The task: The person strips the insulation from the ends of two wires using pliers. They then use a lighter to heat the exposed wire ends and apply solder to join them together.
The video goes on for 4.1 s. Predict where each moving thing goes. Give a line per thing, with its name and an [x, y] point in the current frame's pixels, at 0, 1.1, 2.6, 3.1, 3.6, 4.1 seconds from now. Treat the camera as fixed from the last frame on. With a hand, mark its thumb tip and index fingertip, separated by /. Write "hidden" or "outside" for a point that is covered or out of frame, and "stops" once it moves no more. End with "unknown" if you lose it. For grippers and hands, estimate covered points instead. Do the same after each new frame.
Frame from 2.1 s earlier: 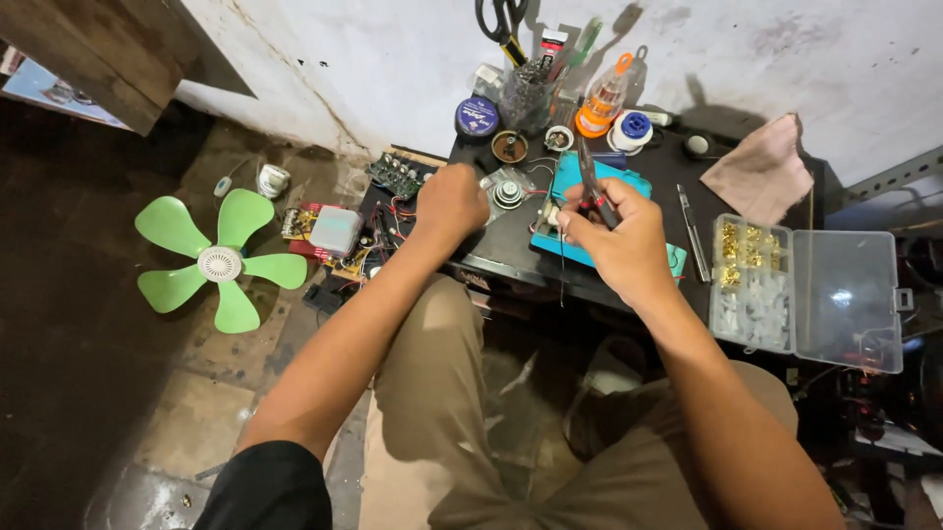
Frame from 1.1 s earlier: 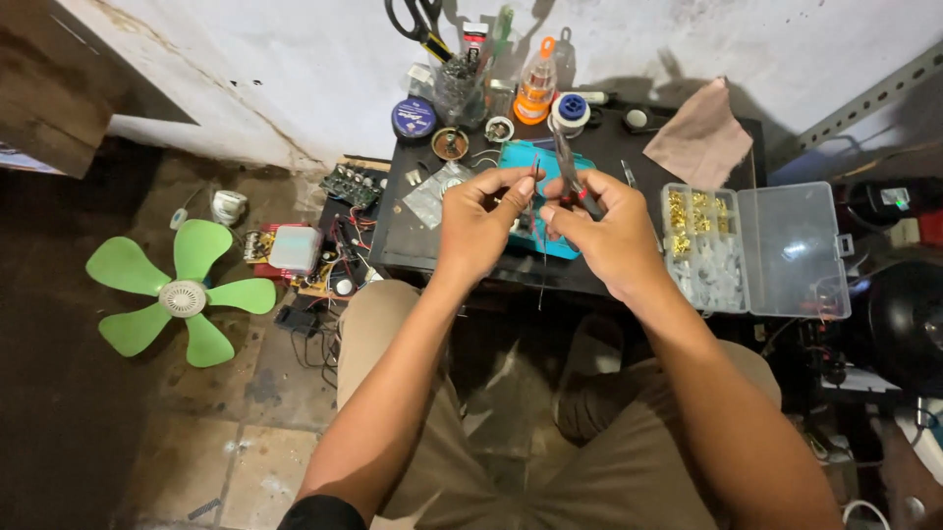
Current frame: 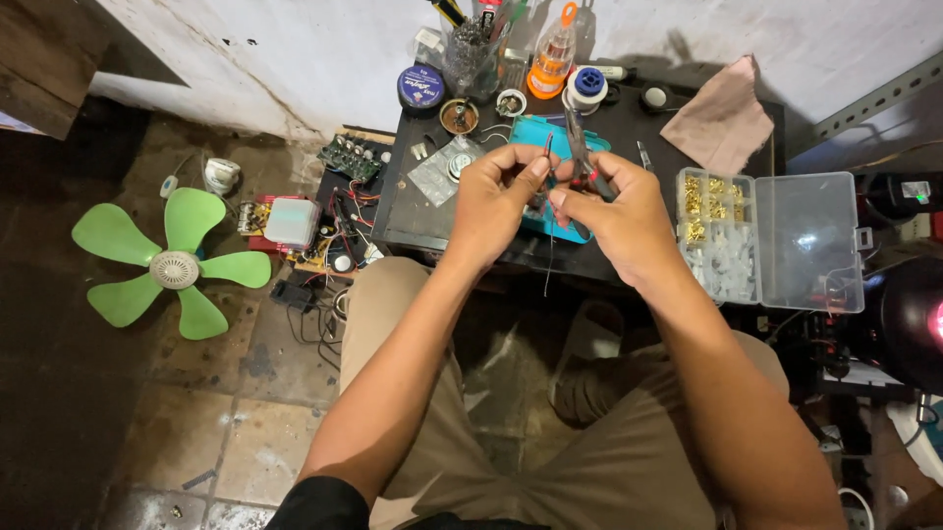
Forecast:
black-handled pliers with red trim: [582, 165] [564, 170] [600, 154] stops
thin black wire: [551, 243] [548, 211] [534, 165] stops
thin red wire: [547, 150] [519, 151] [511, 153] [508, 160] stops
left hand: [546, 159]/[556, 156] [513, 141]/[523, 140] [498, 135]/[508, 131] [492, 136]/[502, 131] stops
right hand: [554, 199]/[559, 177] [545, 200]/[544, 184] [563, 178]/[569, 161] [560, 184]/[572, 160] stops

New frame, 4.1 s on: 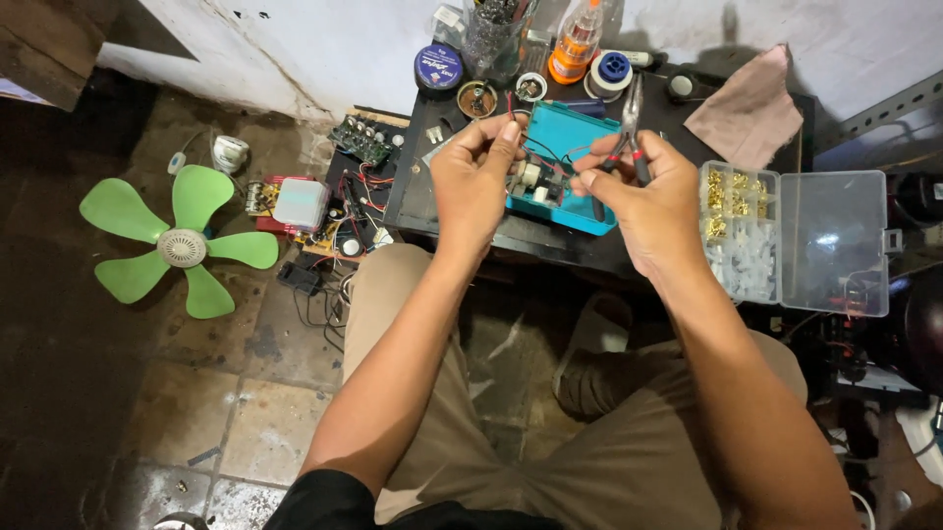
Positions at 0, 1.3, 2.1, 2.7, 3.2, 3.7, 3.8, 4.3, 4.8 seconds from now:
black-handled pliers with red trim: [629, 144] [645, 158] [625, 166] [663, 144] [614, 175] [593, 175] [589, 175] [582, 178] [556, 172]
thin black wire: [554, 155] [584, 185] [587, 199] [587, 174] [580, 141] [589, 145] [588, 148] [584, 161] [553, 154]
left hand: [513, 122]/[522, 115] [557, 173]/[559, 161] [583, 204]/[577, 200] [563, 182]/[564, 179] [557, 160]/[562, 158] [565, 164]/[570, 163] [565, 166]/[569, 167] [565, 176]/[568, 174] [540, 169]/[545, 167]
right hand: [585, 178]/[596, 150] [615, 189]/[618, 169] [601, 197]/[602, 175] [665, 144]/[645, 150] [606, 193]/[602, 182] [592, 183]/[598, 168] [587, 186]/[596, 169] [577, 184]/[585, 175] [557, 178]/[570, 176]

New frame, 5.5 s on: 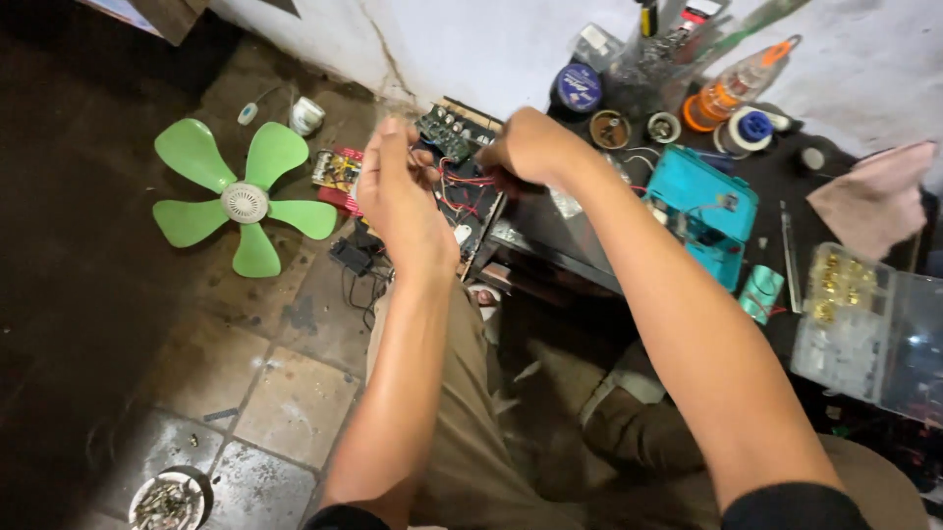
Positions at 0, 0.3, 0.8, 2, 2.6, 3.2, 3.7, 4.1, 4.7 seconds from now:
black-handled pliers with red trim: [628, 170] [582, 139] [505, 87] [869, 197] [942, 168] [893, 200] [895, 208] stops
purple lighter: [718, 160] [718, 160] [718, 160] [718, 160] [718, 160] [718, 160] [718, 160] [718, 160] [745, 154]
left hand: [392, 126]/[398, 131] [363, 125]/[370, 123] [452, 120]/[450, 103] [747, 206]/[757, 184] [753, 192]/[760, 170] [753, 182]/[757, 159] [802, 247]/[814, 231] [788, 239]/[804, 223] [717, 162]/[712, 142]
right hand: [475, 163]/[505, 184] [450, 144]/[473, 166] [493, 85]/[506, 120] [854, 209]/[836, 211] [908, 181]/[912, 180] [883, 221]/[890, 217] [836, 188]/[839, 177] [759, 179]/[757, 175] [725, 162]/[708, 146]

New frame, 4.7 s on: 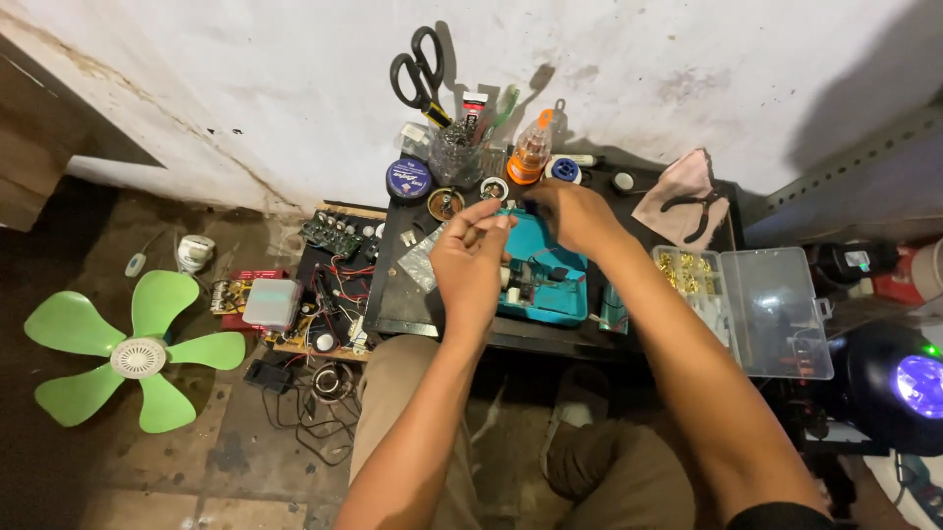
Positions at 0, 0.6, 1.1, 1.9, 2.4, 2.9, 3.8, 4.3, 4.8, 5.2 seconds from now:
purple lighter: [558, 196] [573, 186] [704, 247] [686, 265] [637, 266] [680, 244] [659, 263] [700, 245] [689, 250] [678, 262]
thin black wire: hidden hidden [650, 230] [645, 246] [633, 228] [630, 228] [635, 242] [633, 230] stops
left hand: [504, 221]/[498, 205] [505, 219]/[503, 207] [639, 226]/[638, 205] [640, 246]/[646, 244] [618, 225]/[625, 222] [619, 222]/[623, 218] [631, 246]/[628, 247] [609, 215]/[607, 221] [631, 238]/[634, 217] [619, 234]/[628, 229]
right hand: [540, 209]/[524, 199] [574, 201]/[568, 162] [671, 245]/[676, 228] [654, 251]/[654, 247] [655, 221]/[617, 254] [649, 229]/[643, 226] [641, 247]/[638, 248] [667, 241]/[662, 244] [662, 252]/[656, 250] [685, 216]/[659, 248]

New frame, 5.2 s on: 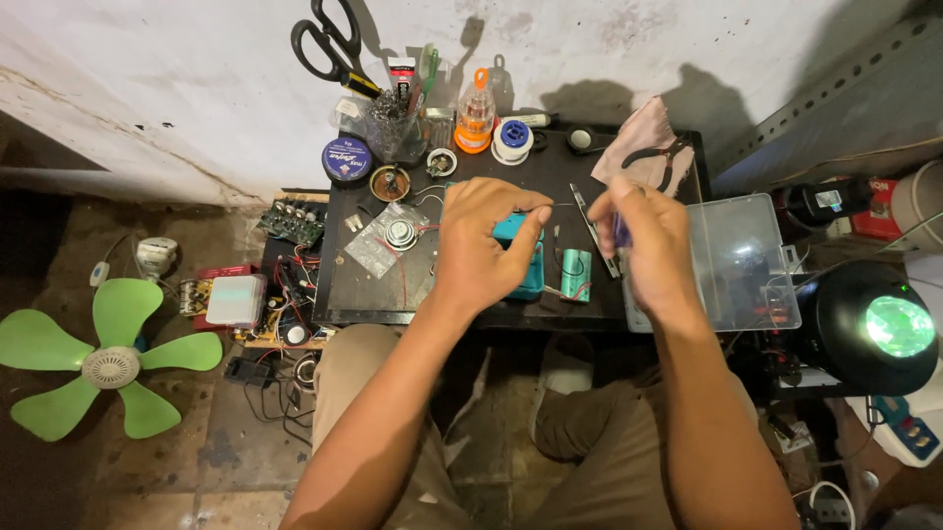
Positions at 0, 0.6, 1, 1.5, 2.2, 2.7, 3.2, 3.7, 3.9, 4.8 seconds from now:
purple lighter: [620, 228] [574, 235] [574, 235] [574, 236] [576, 235] [598, 225] [587, 239] [583, 249] [583, 247] [613, 235]
left hand: [544, 207]/[551, 201] [544, 206]/[549, 202] [543, 205]/[544, 203] [542, 205]/[546, 208] [539, 204]/[541, 215] [538, 204]/[545, 213] [546, 213]/[551, 227] [546, 211]/[555, 225] [544, 209]/[557, 220] [547, 209]/[558, 213]
right hand: [616, 180]/[595, 217] [578, 193]/[555, 241] [579, 191]/[560, 240] [578, 193]/[560, 238] [578, 198]/[558, 237] [566, 205]/[561, 181] [559, 210]/[551, 213] [564, 210]/[561, 215] [564, 209]/[561, 217] [566, 208]/[581, 174]

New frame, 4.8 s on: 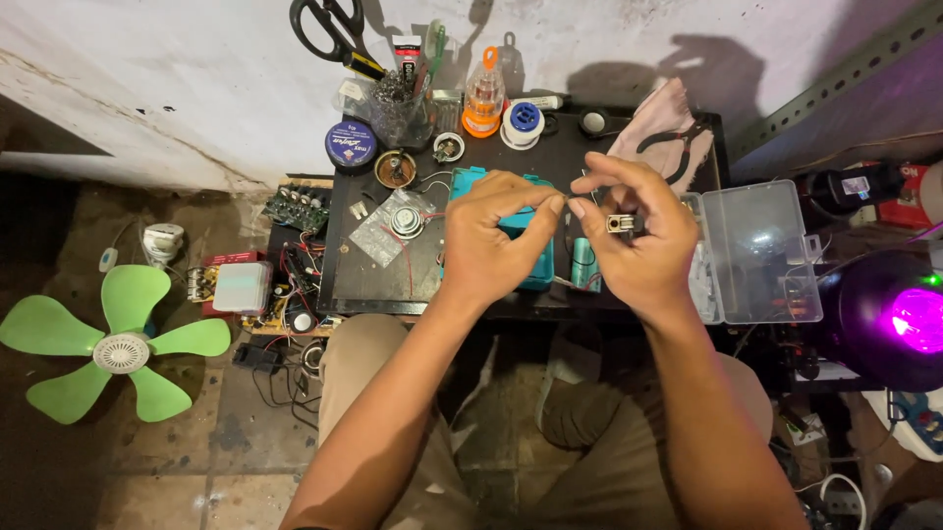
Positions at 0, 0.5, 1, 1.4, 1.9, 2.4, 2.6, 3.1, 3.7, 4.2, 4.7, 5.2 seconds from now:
purple lighter: [623, 224] [630, 222] [613, 236] [592, 250] [573, 256] [620, 215] [600, 222] [579, 214] [576, 219] [612, 217] [611, 221] [630, 208]
thin black wire: [567, 196] [565, 196] [564, 199] [556, 201] [552, 212] [560, 183] [562, 190] [553, 190] [551, 191] [555, 196] [563, 209] [565, 208]
left hand: [554, 196]/[566, 200] [548, 194]/[562, 201] [552, 201]/[561, 203] [547, 208]/[553, 214] [545, 211]/[547, 217] [541, 189]/[552, 177] [542, 191]/[552, 177] [543, 191]/[543, 182] [540, 189]/[542, 182] [539, 195]/[540, 195] [548, 206]/[556, 208] [561, 216]/[568, 215]
right hand: [574, 195]/[590, 159] [582, 192]/[593, 154] [574, 201]/[581, 168] [565, 202]/[561, 186] [558, 199]/[546, 207] [625, 160]/[595, 213] [594, 169]/[576, 225] [579, 176]/[562, 231] [575, 179]/[559, 234] [561, 199]/[574, 171] [571, 204]/[571, 208] [582, 196]/[587, 214]

